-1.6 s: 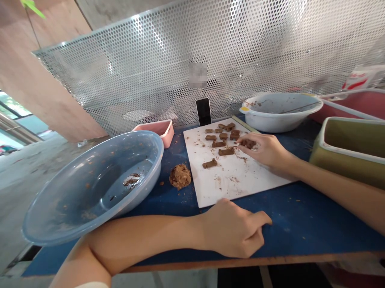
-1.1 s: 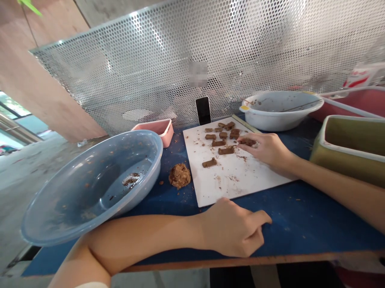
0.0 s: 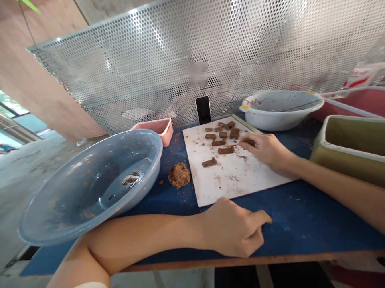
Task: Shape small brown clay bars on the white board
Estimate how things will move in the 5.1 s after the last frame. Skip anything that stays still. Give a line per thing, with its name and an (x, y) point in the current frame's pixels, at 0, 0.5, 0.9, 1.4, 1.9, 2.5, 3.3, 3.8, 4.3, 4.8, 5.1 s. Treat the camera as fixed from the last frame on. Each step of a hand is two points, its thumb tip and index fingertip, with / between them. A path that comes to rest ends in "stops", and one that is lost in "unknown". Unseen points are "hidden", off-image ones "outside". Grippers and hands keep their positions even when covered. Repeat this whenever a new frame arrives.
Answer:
small brown clay piece: (248, 142) (248, 147) (248, 148) (248, 145) (247, 142) (250, 142) (247, 142) (246, 144) (244, 148) stops
right hand: (239, 142)/(241, 146) (240, 141)/(244, 148) (240, 141)/(244, 151) (238, 144)/(241, 149) (237, 146)/(237, 145) (239, 143)/(238, 141) (240, 142)/(235, 142) (237, 147)/(239, 146) (237, 151)/(241, 152) (236, 153)/(236, 151) (236, 153)/(232, 141)

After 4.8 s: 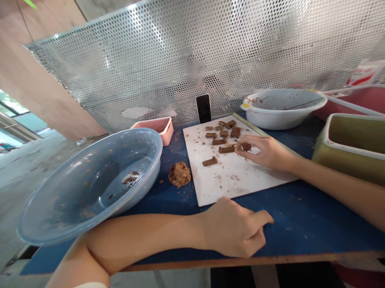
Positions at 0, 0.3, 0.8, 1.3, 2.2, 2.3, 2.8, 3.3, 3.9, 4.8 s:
small brown clay piece: (244, 147) (243, 147) (243, 154) (243, 157) (242, 152) stops
right hand: (237, 152)/(237, 150) (237, 152)/(233, 140) (238, 159)/(234, 159) (235, 166)/(233, 165) (235, 156)/(238, 160) (235, 157)/(241, 162) (235, 160)/(235, 161) (234, 158)/(235, 159) (234, 161)/(233, 162) (236, 157)/(227, 153)

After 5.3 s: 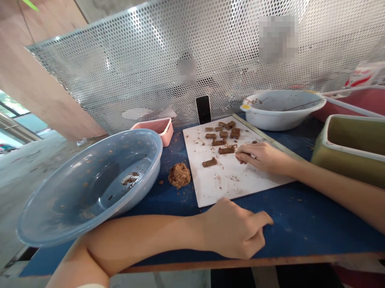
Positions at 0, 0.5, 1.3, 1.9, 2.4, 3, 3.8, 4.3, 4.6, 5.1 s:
small brown clay piece: (244, 158) (245, 158) (244, 152) (242, 153) (244, 151) (207, 154) (206, 156) hidden hidden hidden
right hand: (236, 156)/(239, 161) (237, 155)/(237, 158) (237, 157)/(237, 154) (237, 160)/(236, 159) (239, 151)/(242, 159) (206, 154)/(206, 157) (204, 162)/(207, 165) stops

